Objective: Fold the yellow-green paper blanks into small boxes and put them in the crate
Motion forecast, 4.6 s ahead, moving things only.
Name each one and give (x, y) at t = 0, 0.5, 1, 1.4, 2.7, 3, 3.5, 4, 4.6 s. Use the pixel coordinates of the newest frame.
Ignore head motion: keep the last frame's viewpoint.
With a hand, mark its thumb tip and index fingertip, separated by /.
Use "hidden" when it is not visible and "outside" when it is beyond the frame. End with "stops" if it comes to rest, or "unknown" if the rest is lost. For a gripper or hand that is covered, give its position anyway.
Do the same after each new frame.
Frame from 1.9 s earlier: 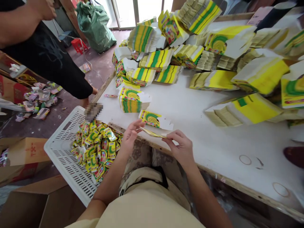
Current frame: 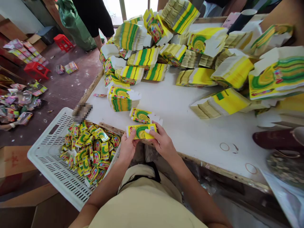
yellow-green paper box: (142, 132) (139, 131) (100, 135) hidden hidden hidden hidden hidden hidden
yellow-green paper box: (144, 116) (144, 116) (142, 115) (133, 128) (133, 130) (142, 124) (144, 134) stops
left hand: (135, 128)/(135, 127) (134, 130)/(132, 129) (109, 135)/(103, 132) (129, 127)/(130, 119) (128, 124)/(133, 123) (135, 121)/(136, 123) (139, 134)/(137, 118) (148, 140)/(142, 127) (146, 138)/(137, 125)
right hand: (150, 138)/(146, 132) (145, 138)/(151, 121) (148, 121)/(147, 115) (141, 132)/(145, 123) (135, 147)/(141, 125) (140, 133)/(143, 127) (150, 133)/(148, 136) (147, 128)/(143, 124) (147, 133)/(142, 124)

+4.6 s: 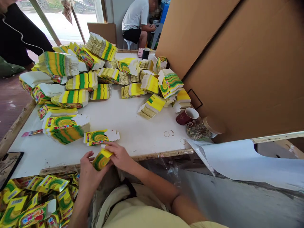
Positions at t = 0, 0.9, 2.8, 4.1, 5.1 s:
yellow-green paper box: (103, 158) (102, 159) (46, 191) hidden hidden
yellow-green paper box: (100, 136) (100, 136) (98, 139) (80, 166) (97, 156)
left hand: (107, 163)/(94, 153) (105, 165)/(99, 153) (55, 192)/(49, 188) (72, 166)/(83, 155) (80, 162)/(87, 154)
right hand: (106, 157)/(98, 150) (107, 163)/(103, 158) (104, 142)/(102, 136) (93, 180)/(98, 161) (107, 161)/(107, 160)

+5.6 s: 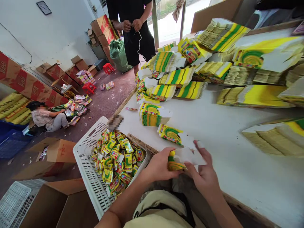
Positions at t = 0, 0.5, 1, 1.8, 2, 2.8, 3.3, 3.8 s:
yellow-green paper box: (183, 159) (178, 166) (172, 152) (175, 154) (173, 153) (175, 155) (158, 151) hidden
left hand: (181, 174)/(176, 150) (178, 179)/(181, 160) (167, 150)/(161, 142) (171, 149)/(166, 143) (170, 149)/(165, 143) (170, 149)/(165, 143) (153, 146)/(150, 143) (116, 154)/(113, 152)
right hand: (185, 160)/(192, 144) (178, 161)/(176, 149) (177, 159)/(186, 141) (181, 162)/(178, 154) (182, 163)/(180, 161) (180, 164)/(179, 160) (185, 164)/(190, 144) (206, 149)/(204, 142)

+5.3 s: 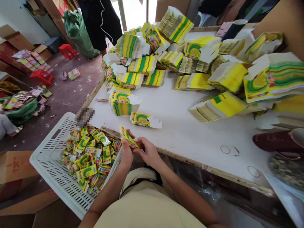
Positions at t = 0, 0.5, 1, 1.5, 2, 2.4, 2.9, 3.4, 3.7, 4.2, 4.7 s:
yellow-green paper box: (130, 138) (142, 137) (140, 145) (143, 146) (147, 145) (140, 145) (131, 140) (131, 142) (131, 140) hidden hidden
yellow-green paper box: (144, 120) (144, 120) (144, 120) (144, 120) (144, 120) (144, 120) (144, 120) (144, 120) (144, 120) (144, 121) (122, 138)
left hand: (120, 139)/(133, 134) (125, 141)/(125, 123) (145, 153)/(140, 133) (145, 155)/(146, 139) (141, 143)/(135, 139) (136, 142)/(131, 138) (128, 137)/(124, 134) (127, 138)/(123, 135) (128, 139)/(126, 136) (104, 157)/(99, 152) (117, 133)/(126, 132)
right hand: (133, 149)/(135, 144) (151, 137)/(149, 139) (145, 139)/(141, 131) (142, 152)/(139, 137) (153, 148)/(147, 139) (148, 149)/(144, 146) (141, 144)/(137, 140) (141, 146)/(137, 142) (136, 146)/(138, 131) (148, 127)/(148, 120) (130, 150)/(134, 139)

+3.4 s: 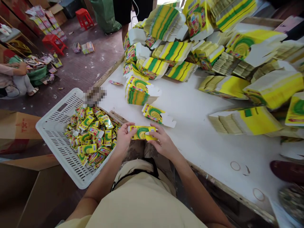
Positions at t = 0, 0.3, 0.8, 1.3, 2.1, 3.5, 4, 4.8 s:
yellow-green paper box: (157, 115) (157, 115) (156, 115) (134, 128) (145, 133) (146, 131) (145, 133) (126, 128)
left hand: (138, 128)/(133, 124) (138, 129)/(136, 125) (107, 139)/(103, 134) (130, 121)/(139, 122) (140, 137)/(134, 115) (143, 133)/(136, 125) (138, 127)/(137, 125) (118, 125)/(117, 123)
right hand: (149, 140)/(147, 135) (144, 138)/(150, 123) (159, 122)/(161, 115) (140, 141)/(145, 131) (157, 135)/(153, 137) (155, 138)/(151, 133) (153, 140)/(148, 136) (154, 130)/(160, 118)

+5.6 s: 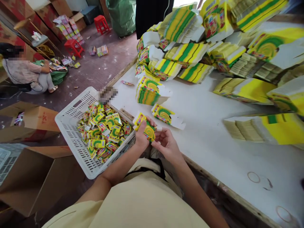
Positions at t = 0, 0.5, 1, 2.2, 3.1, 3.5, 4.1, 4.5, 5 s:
yellow-green paper box: (145, 127) (154, 130) (162, 133) (156, 130) (157, 129) (158, 129) hidden hidden hidden
yellow-green paper box: (167, 117) (167, 117) (167, 117) (167, 117) (167, 117) (167, 117) (164, 114) (162, 125) (146, 127)
left hand: (143, 119)/(151, 122) (152, 125)/(152, 126) (160, 146)/(158, 125) (151, 129)/(146, 122) (153, 126)/(147, 121) (154, 127)/(147, 121) (109, 124)/(103, 120) (156, 132)/(151, 119) (145, 124)/(152, 120)
right hand: (151, 142)/(156, 133) (159, 136)/(161, 136) (163, 139)/(168, 130) (163, 137)/(160, 128) (165, 135)/(160, 129) (167, 137)/(165, 127) (169, 121)/(170, 114) (164, 130)/(170, 122) (150, 139)/(159, 131)

